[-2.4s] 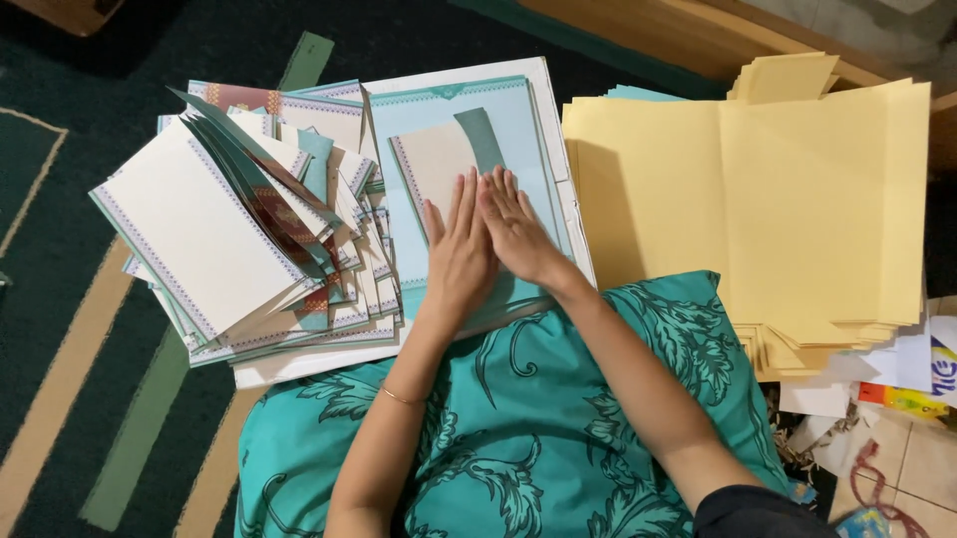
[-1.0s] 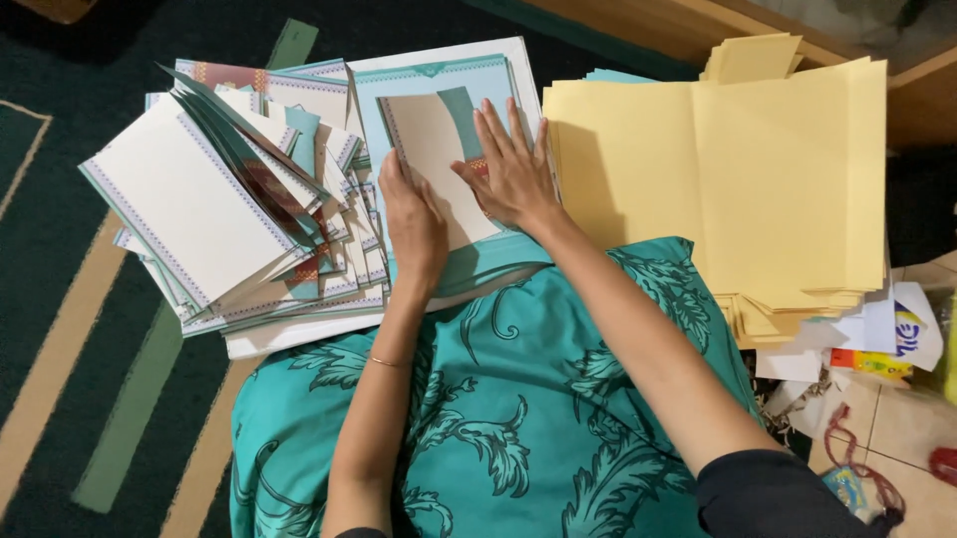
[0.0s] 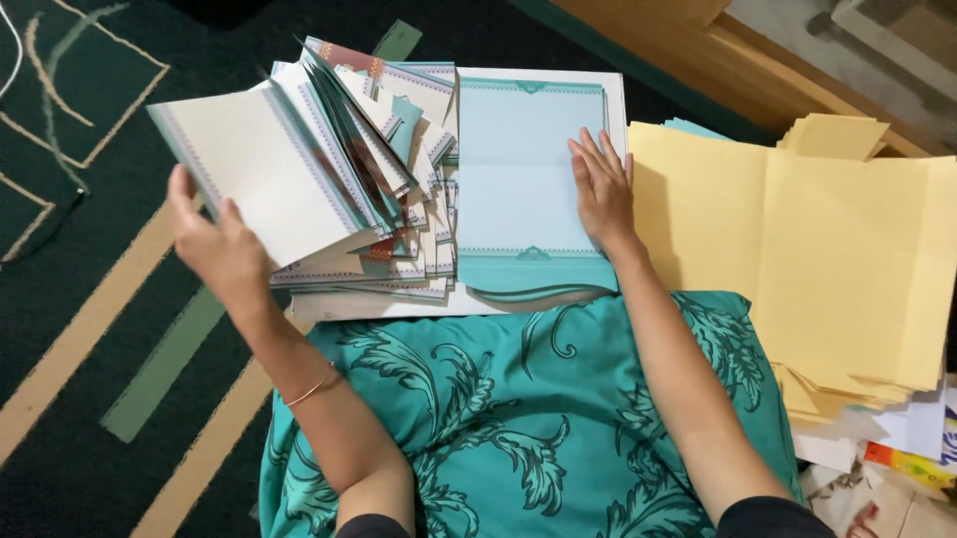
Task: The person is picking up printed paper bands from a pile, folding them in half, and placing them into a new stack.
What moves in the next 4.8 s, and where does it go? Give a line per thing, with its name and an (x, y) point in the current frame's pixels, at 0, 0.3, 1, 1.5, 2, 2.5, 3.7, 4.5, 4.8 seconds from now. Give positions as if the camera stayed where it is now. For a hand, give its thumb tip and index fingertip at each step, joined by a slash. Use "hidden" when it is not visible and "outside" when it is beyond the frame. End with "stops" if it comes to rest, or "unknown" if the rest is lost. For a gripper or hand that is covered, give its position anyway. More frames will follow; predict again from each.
white and teal printed card: (262, 176) (299, 171) stops
white and teal printed card: (532, 187) (532, 187) (532, 187) (532, 187) (540, 185) (559, 197) (530, 212) stops
left hand: (222, 202)/(177, 166) (256, 190)/(216, 152) (503, 205)/(457, 153) (505, 209)/(463, 156) (500, 212)/(472, 157) (496, 211)/(490, 180) (529, 215)/(522, 174) (531, 216)/(519, 177) (542, 215)/(502, 158)
right hand: (576, 161)/(564, 141) (562, 163)/(568, 143) (545, 173)/(610, 135) (546, 170)/(610, 134) (545, 173)/(612, 133) (592, 138)/(613, 113) (551, 236)/(549, 240) (527, 192)/(565, 159) (537, 183)/(580, 158)

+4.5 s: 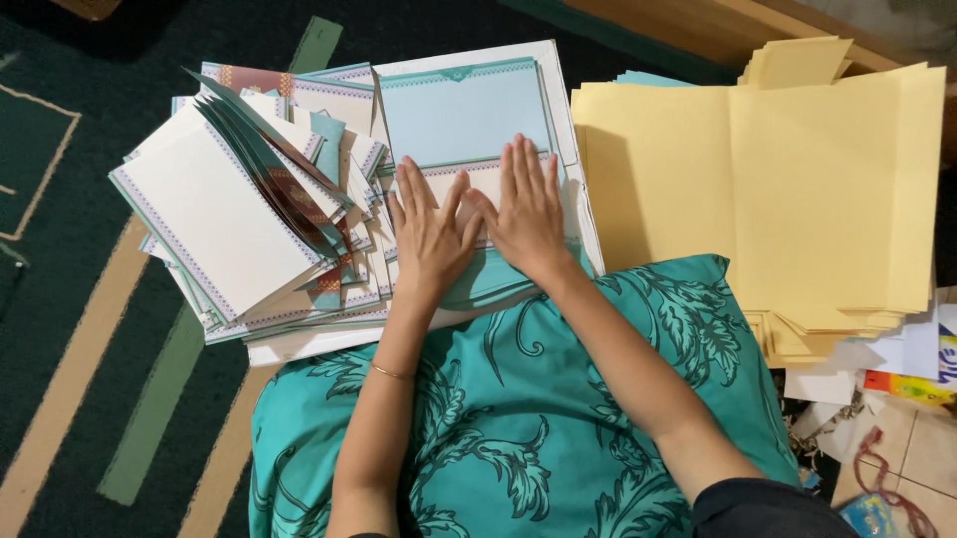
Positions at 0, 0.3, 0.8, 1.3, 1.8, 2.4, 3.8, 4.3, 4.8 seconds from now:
white and teal printed card: (481, 212) (477, 210) (484, 206) (466, 177) (476, 175) (474, 175) (469, 171) (140, 192) (224, 213)
left hand: (480, 213)/(462, 173) (490, 210)/(438, 157) (499, 219)/(454, 156) (408, 176)/(407, 156) (449, 199)/(427, 157) (516, 218)/(501, 170) (456, 214)/(431, 154) (172, 270)/(73, 207) (222, 251)/(159, 219)
right hand: (465, 192)/(504, 146) (476, 180)/(520, 142) (541, 131)/(550, 125) (636, 94)/(586, 104) (550, 135)/(513, 122) (477, 175)/(498, 147) (492, 196)/(514, 141) stops

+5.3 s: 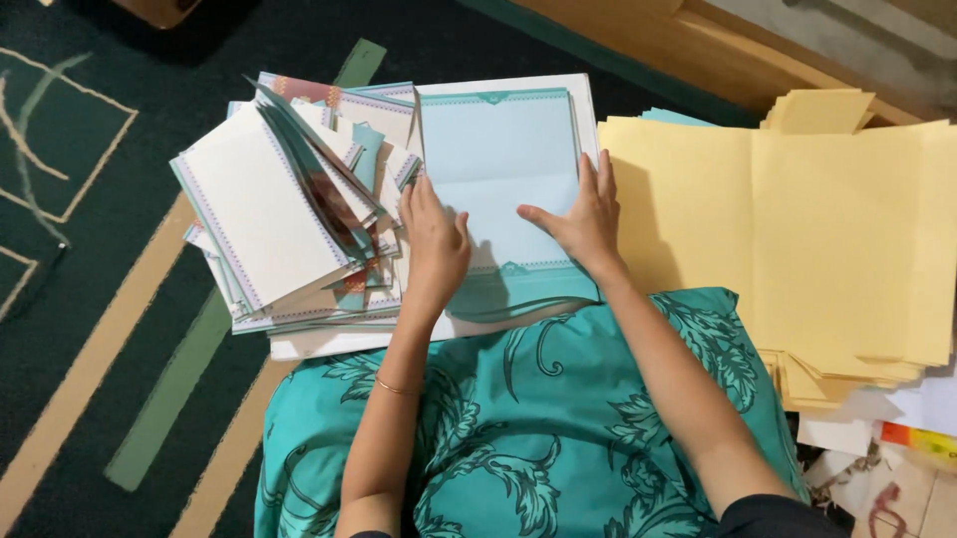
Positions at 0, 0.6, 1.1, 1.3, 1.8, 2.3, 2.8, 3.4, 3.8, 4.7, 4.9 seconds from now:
white and teal printed card: (504, 202) (510, 191) (527, 205) (518, 220) (512, 227) (512, 228) (510, 232) (516, 228) (520, 255) (497, 205) (497, 205)
left hand: (463, 218)/(427, 180) (470, 237)/(426, 172) (437, 220)/(455, 193) (435, 220)/(461, 195) (411, 199)/(431, 158) (499, 228)/(498, 188) (509, 228)/(498, 190) (523, 229)/(492, 179) (481, 219)/(483, 215) (496, 239)/(445, 175) (527, 243)/(523, 190)
right hand: (514, 210)/(583, 156) (512, 210)/(588, 146) (573, 194)/(566, 154) (575, 190)/(574, 128) (520, 276)/(500, 212) (495, 222)/(508, 169) (499, 217)/(531, 174) (558, 176)/(584, 152) (650, 143)/(623, 144) (510, 207)/(519, 172) (519, 196)/(517, 172)

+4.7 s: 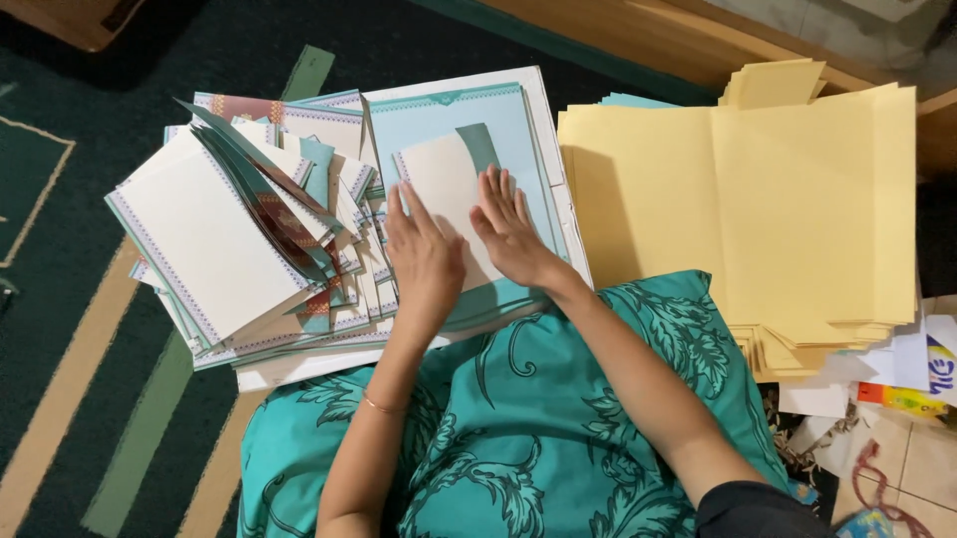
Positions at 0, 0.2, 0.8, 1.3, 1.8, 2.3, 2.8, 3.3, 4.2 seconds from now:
white and teal printed card: (459, 209) (459, 209) (462, 207) (459, 211) (447, 190) (132, 227) (212, 257) (216, 249) (216, 249)
left hand: (461, 243)/(401, 183) (493, 245)/(483, 192) (505, 237)/(486, 197) (445, 238)/(402, 198) (417, 226)/(380, 169) (101, 277)/outside (173, 278)/(100, 250) (427, 221)/(380, 182) (398, 223)/(403, 199)
right hand: (470, 211)/(477, 173) (478, 199)/(477, 173) (446, 161)/(466, 120) (463, 212)/(485, 158) (500, 172)/(493, 139) (479, 193)/(486, 144) (478, 200)/(485, 151) (473, 196)/(537, 142) (475, 200)/(545, 101)

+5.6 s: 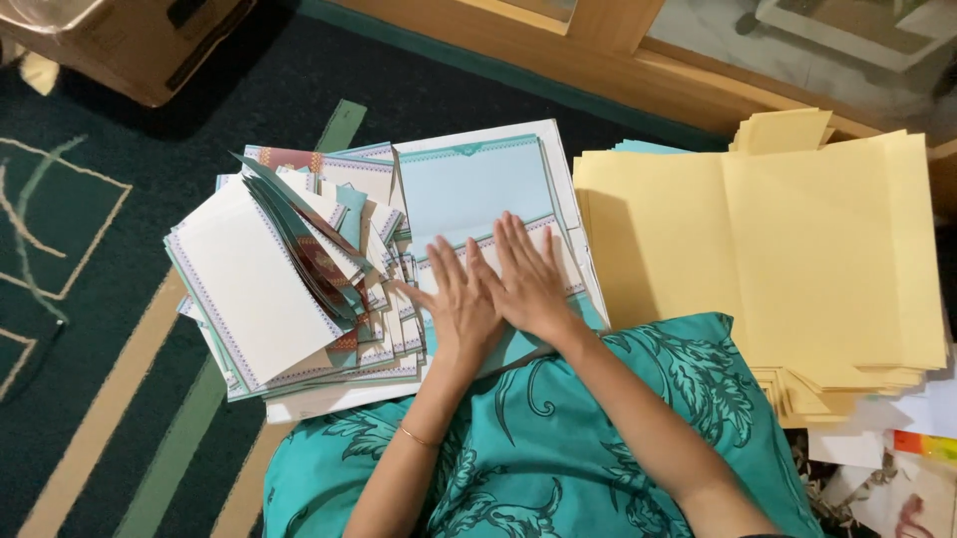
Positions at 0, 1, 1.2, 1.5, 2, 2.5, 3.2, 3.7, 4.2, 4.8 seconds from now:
white and teal printed card: (493, 279) (505, 278) (468, 218) (475, 228) (450, 245) (455, 245) (455, 243) (454, 249) (458, 234) (177, 302)
left hand: (500, 284)/(470, 240) (447, 267)/(451, 253) (411, 250)/(408, 226) (452, 272)/(414, 220) (485, 287)/(481, 233) (487, 276)/(485, 237) (498, 276)/(483, 235) (475, 263)/(412, 231) (441, 261)/(432, 211) (154, 340)/(97, 309)
right hand: (469, 262)/(494, 224) (569, 176)/(560, 176) (589, 165)/(558, 174) (569, 181)/(538, 189) (474, 251)/(486, 216) (466, 242)/(477, 209) (480, 261)/(481, 212) (487, 321)/(494, 264) (506, 288)/(491, 260) (507, 267)/(508, 222)

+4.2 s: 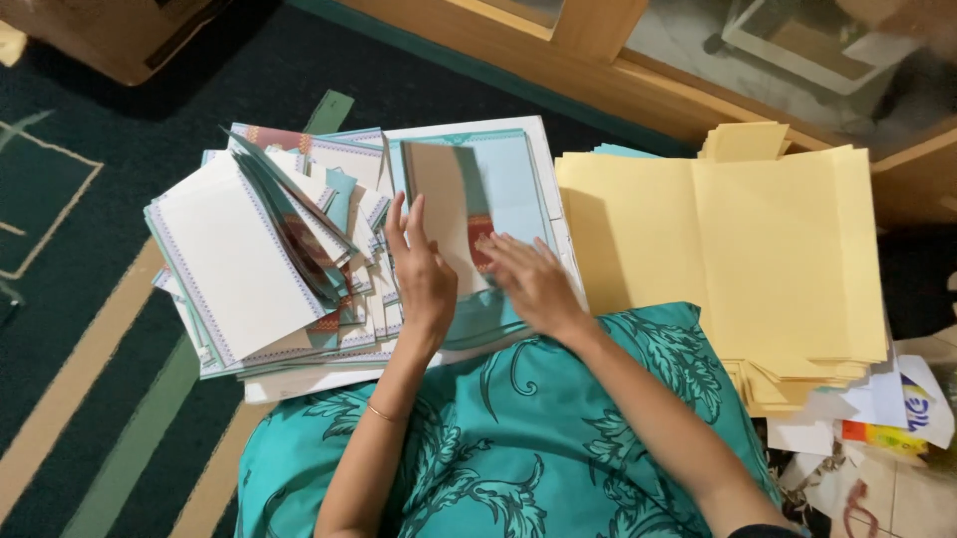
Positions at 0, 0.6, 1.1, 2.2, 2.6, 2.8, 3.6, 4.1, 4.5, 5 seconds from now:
white and teal printed card: (446, 220) (158, 272) (238, 261) stops
white and teal printed card: (481, 236) (481, 236) (481, 236) (489, 228) (495, 241) (508, 246) (485, 262) (483, 266) (481, 268) (494, 270)
left hand: (428, 246)/(421, 194) (130, 311)/(70, 276) (200, 255)/(137, 230) (433, 269)/(401, 210) (419, 256)/(438, 243) (414, 253)/(437, 236) (474, 261)/(468, 226) (473, 264)/(469, 231) (484, 260)/(459, 224) (485, 257)/(442, 235)
right hand: (490, 274)/(476, 248) (491, 254)/(493, 213) (478, 237)/(532, 174) (481, 229)/(568, 151) (529, 223)/(535, 150) (548, 262)/(508, 226) (464, 257)/(469, 214) (461, 258)/(484, 218) (478, 235)/(516, 202) (529, 197)/(546, 186)

